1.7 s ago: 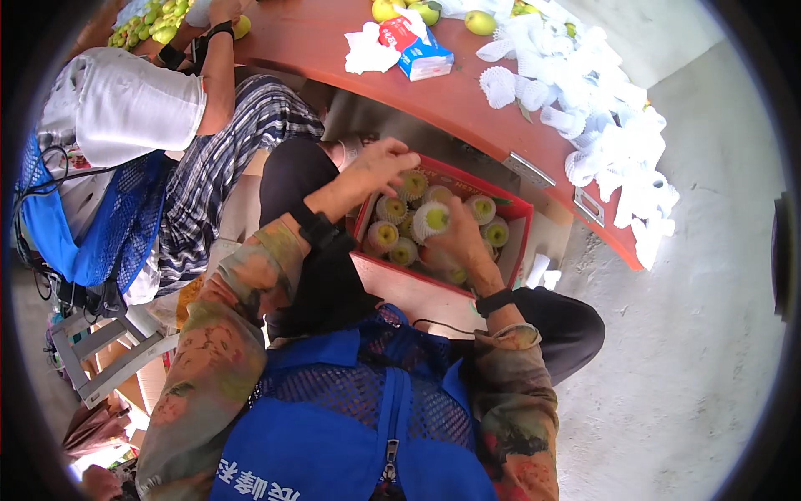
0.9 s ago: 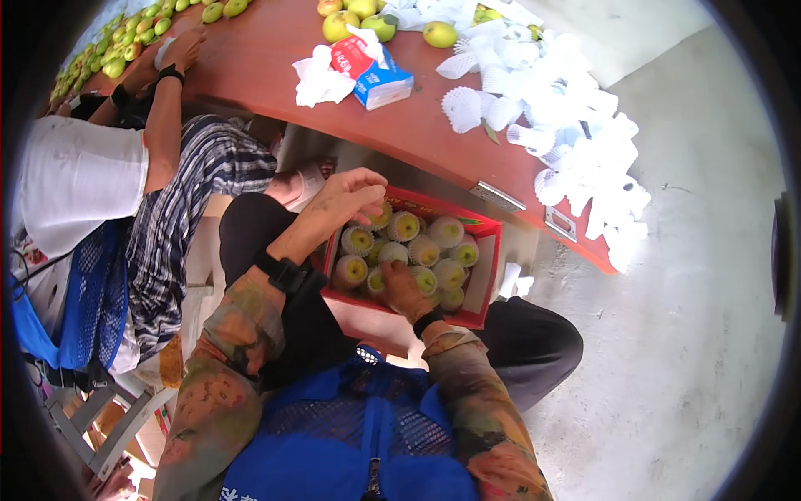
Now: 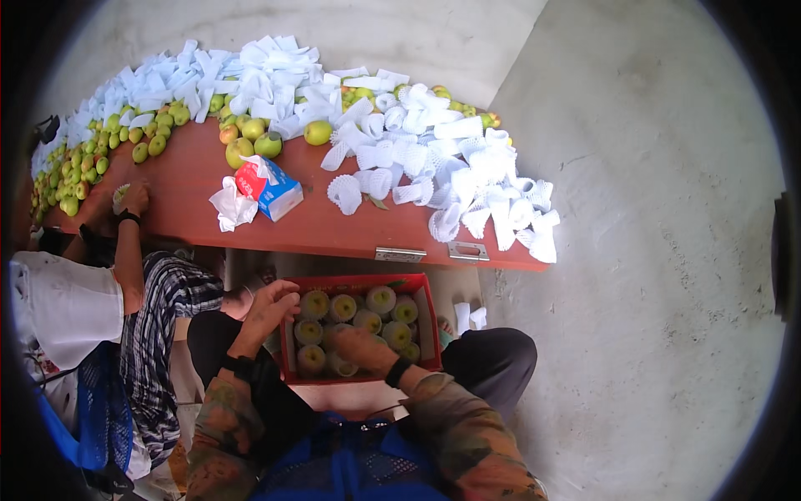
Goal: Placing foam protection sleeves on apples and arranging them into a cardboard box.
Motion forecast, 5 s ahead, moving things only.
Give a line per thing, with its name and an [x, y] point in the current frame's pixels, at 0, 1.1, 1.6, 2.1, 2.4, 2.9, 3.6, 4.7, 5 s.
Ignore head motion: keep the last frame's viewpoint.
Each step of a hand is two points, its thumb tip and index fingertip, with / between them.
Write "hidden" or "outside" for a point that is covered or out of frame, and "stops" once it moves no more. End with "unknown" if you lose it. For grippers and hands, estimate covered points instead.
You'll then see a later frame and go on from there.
yellow-green apple: [318, 132] [318, 132] [318, 132] [316, 139] [315, 143] [313, 149] [379, 202] [365, 218] [358, 214]
white foam net sleeve: [444, 224] [444, 224] [444, 224] [444, 224] [444, 224] [444, 224] [444, 224] [450, 199] [454, 202]
left hand: [295, 293]/[298, 288] [319, 259]/[319, 264] [314, 150]/[314, 136] [320, 136]/[322, 123] [316, 137]/[320, 127] [317, 145]/[313, 128] [382, 212]/[372, 172] [371, 234]/[361, 195] [368, 228]/[355, 192]
right hand: [339, 344]/[334, 337] [395, 273]/[394, 263] [401, 275]/[399, 268] [407, 281]/[404, 275] [402, 289]/[401, 277] [400, 284]/[396, 274] [438, 247]/[436, 241] [438, 228]/[440, 212] [453, 228]/[449, 216]

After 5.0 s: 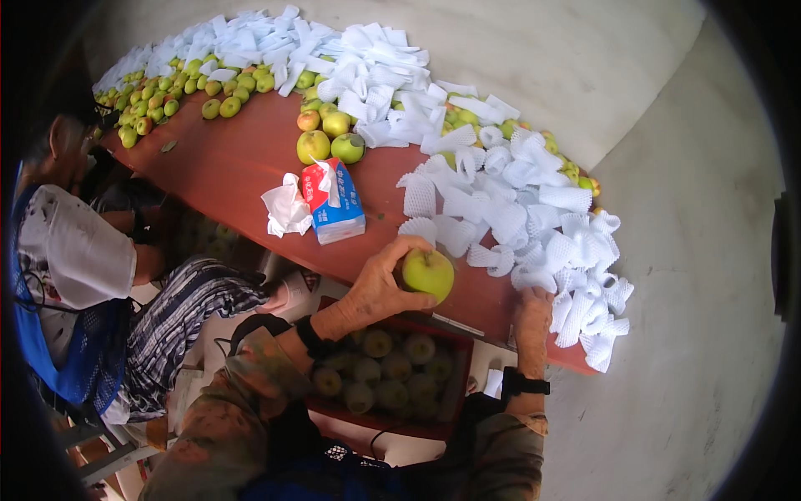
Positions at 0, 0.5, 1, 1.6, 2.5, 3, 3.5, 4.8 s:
yellow-green apple: [427, 276] [432, 270] [445, 286] [444, 273] [423, 247] [419, 251] [451, 289] [445, 290]
white foam net sleeve: [532, 278] [516, 270] [480, 271] [505, 277] [493, 286] [481, 281] [479, 271] [458, 272]
left hand: [432, 297]/[430, 249] [426, 278]/[434, 232] [440, 295]/[451, 248] [436, 283]/[443, 238] [417, 245]/[422, 225] [427, 261]/[416, 227] [454, 315]/[453, 256] [444, 310]/[439, 262]
right hand: [519, 304]/[520, 289] [523, 286]/[533, 266] [492, 280]/[500, 256] [507, 285]/[517, 269] [513, 288]/[517, 262] [494, 285]/[496, 270] [476, 278]/[483, 272] [428, 308]/[457, 269]

